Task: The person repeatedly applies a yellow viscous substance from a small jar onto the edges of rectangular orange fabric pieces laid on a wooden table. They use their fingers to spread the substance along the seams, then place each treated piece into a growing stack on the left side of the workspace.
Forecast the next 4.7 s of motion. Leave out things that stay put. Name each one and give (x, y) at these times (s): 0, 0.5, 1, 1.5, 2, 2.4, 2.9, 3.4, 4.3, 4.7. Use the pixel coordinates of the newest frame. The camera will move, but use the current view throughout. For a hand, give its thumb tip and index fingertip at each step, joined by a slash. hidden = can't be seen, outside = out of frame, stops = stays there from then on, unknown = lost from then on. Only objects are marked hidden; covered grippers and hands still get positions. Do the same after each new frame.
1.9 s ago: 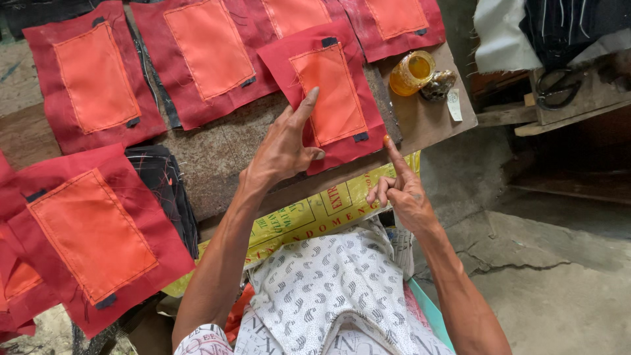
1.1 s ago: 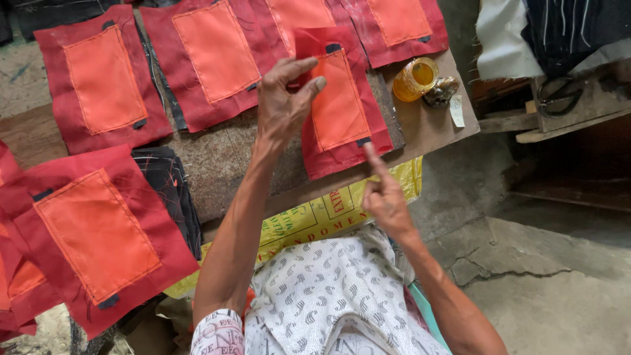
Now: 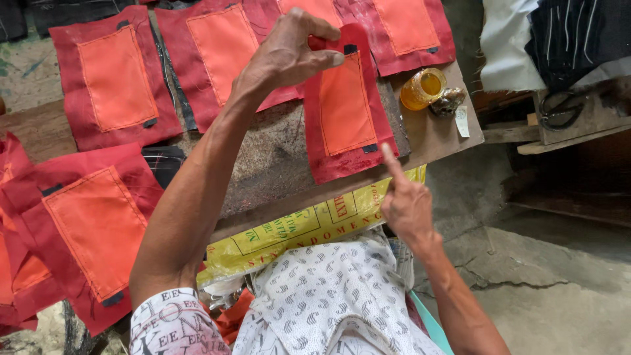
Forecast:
red fabric panel with orange patch: (344, 102) (343, 103) (343, 102) (341, 106) (342, 105) (340, 106) (360, 84) (339, 118) (331, 124) (331, 124)
left hand: (333, 57)/(336, 29) (321, 52)/(339, 35) (327, 52)/(341, 45) (333, 52)/(359, 45) (340, 53)/(363, 46) (330, 61)/(361, 56) (326, 94)/(361, 43) (315, 146)/(295, 95) (309, 166)/(290, 100) (303, 170)/(289, 101)
right hand: (390, 185)/(377, 145) (385, 188)/(367, 142) (346, 199)/(322, 162) (402, 192)/(375, 156) (385, 196)/(364, 151) (405, 186)/(386, 144) (430, 159)/(441, 122) (417, 133)/(452, 102) (453, 96)/(427, 80) (468, 101)/(444, 87)

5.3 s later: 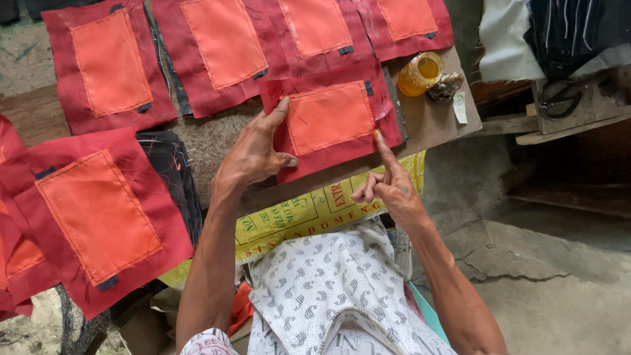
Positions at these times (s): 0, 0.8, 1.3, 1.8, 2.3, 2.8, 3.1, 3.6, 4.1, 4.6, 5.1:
left hand: (297, 167)/(284, 95) (294, 129)/(284, 107) (311, 99)/(299, 59) (324, 99)/(328, 82) (323, 93)/(331, 84) (317, 85)/(337, 88) (321, 87)/(340, 87) (330, 88)/(344, 85) (326, 84)/(354, 77) stops
right hand: (373, 189)/(378, 136) (350, 203)/(344, 147) (310, 217)/(281, 177) (393, 188)/(377, 137) (423, 173)/(389, 137) (408, 176)/(381, 138) (411, 174)/(382, 140) (408, 174)/(382, 148) (468, 83)/(445, 83) (382, 198)/(383, 145) (357, 207)/(348, 152)

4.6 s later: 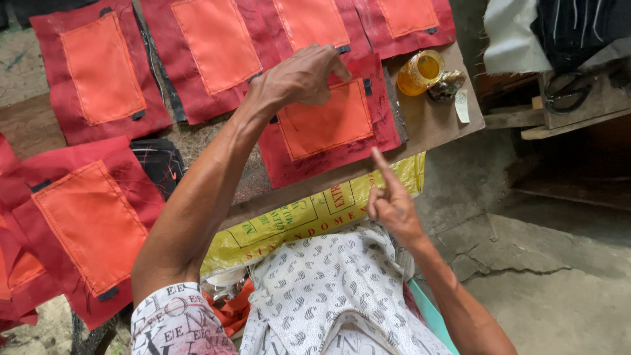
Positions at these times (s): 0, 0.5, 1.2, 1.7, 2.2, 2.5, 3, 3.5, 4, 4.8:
red fabric panel with orange patch: (324, 119) (324, 120) (301, 109) (353, 59) (326, 102) stops
left hand: (314, 88)/(345, 80) (313, 85)/(344, 76) (292, 99)/(308, 82) (330, 97)/(324, 3) (318, 129)/(303, 66) (311, 134)/(302, 66) (310, 135)/(302, 69) (310, 136)/(303, 70) (310, 135)/(301, 69) (307, 129)/(300, 62)
right hand: (377, 201)/(376, 148) (352, 210)/(342, 157) (454, 94)/(427, 72) (464, 80)/(438, 61) (494, 88)/(464, 80) (377, 189)/(378, 132) (366, 194)/(364, 136) (374, 198)/(367, 143) (365, 207)/(345, 162) (345, 199)/(314, 156)

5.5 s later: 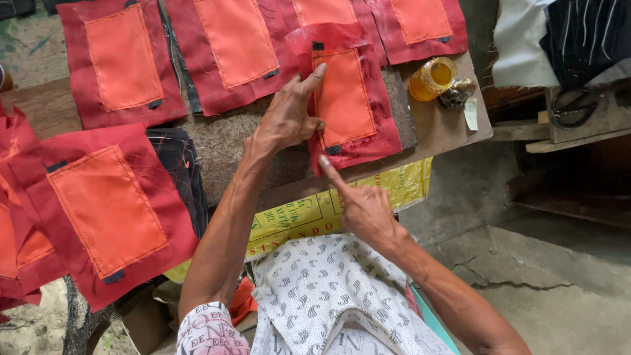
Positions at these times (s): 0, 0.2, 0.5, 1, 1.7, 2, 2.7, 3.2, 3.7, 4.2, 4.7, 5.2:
left hand: (320, 126)/(321, 62) (321, 126)/(321, 61) (320, 127)/(321, 63) (321, 125)/(321, 61) (322, 126)/(318, 60) (324, 124)/(319, 59) (320, 126)/(317, 59) (324, 125)/(320, 58) (330, 117)/(319, 59) (327, 117)/(319, 61) (320, 117)/(319, 56) (320, 117)/(318, 56)
right hand: (353, 206)/(324, 163) (364, 193)/(337, 154) (357, 196)/(331, 146) (357, 187)/(329, 161) (481, 95)/(461, 96) (395, 200)/(399, 146) (385, 193)/(373, 143) (410, 185)/(388, 138) (419, 175)/(393, 132) (421, 185)/(391, 148) (384, 189)/(354, 152) (374, 197)/(344, 169)

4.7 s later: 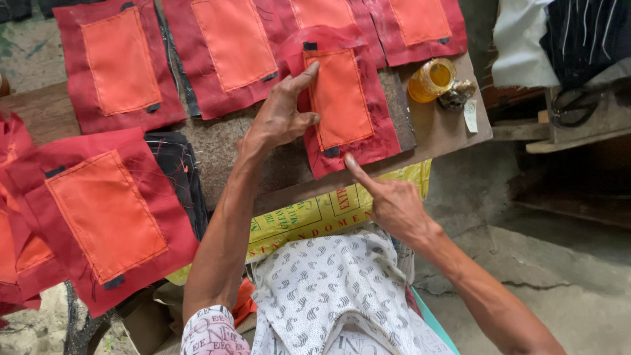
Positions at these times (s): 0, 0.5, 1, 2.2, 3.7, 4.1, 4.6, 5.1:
red fabric panel with orange patch: (338, 99) (338, 99) (338, 99) (338, 99) (376, 77) (341, 122) (342, 117) (350, 122)
left hand: (317, 120)/(315, 60) (317, 121)/(315, 60) (318, 123)/(316, 59) (320, 117)/(316, 60) (325, 81)/(293, 7) (307, 130)/(286, 91) (321, 147)/(302, 111) (329, 157)/(306, 120)
right hand: (380, 191)/(351, 155) (371, 199)/(341, 172) (474, 94)/(451, 87) (332, 212)/(316, 158) (487, 112)/(481, 78) (412, 139)/(454, 97) (457, 120)/(489, 77) (443, 136)/(465, 97)

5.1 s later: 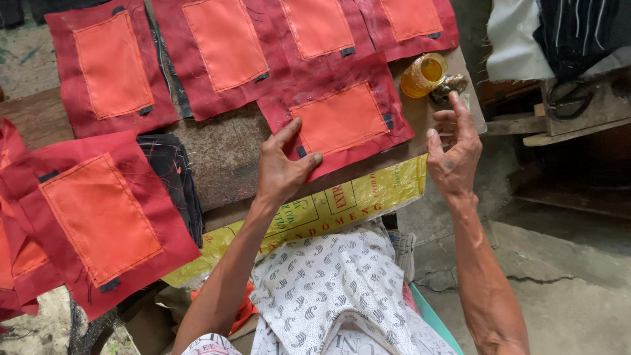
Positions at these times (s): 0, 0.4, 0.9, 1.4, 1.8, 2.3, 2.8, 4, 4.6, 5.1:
left hand: (319, 156)/(295, 120) (312, 159)/(296, 121) (307, 164)/(294, 120) (297, 171)/(287, 115) (293, 169)/(286, 115) (295, 165)/(284, 116) (278, 134)/(270, 111) (326, 114)/(320, 66) (344, 110)/(335, 82) (345, 111)/(384, 70)
right hand: (432, 132)/(453, 93) (461, 94)/(439, 73) (461, 92)/(438, 78) (457, 144)/(444, 122) (381, 199)/(385, 145) (340, 217)/(328, 164) (352, 200)/(352, 145) (391, 180)/(376, 140) (400, 183)/(383, 136) (401, 190)/(383, 148)

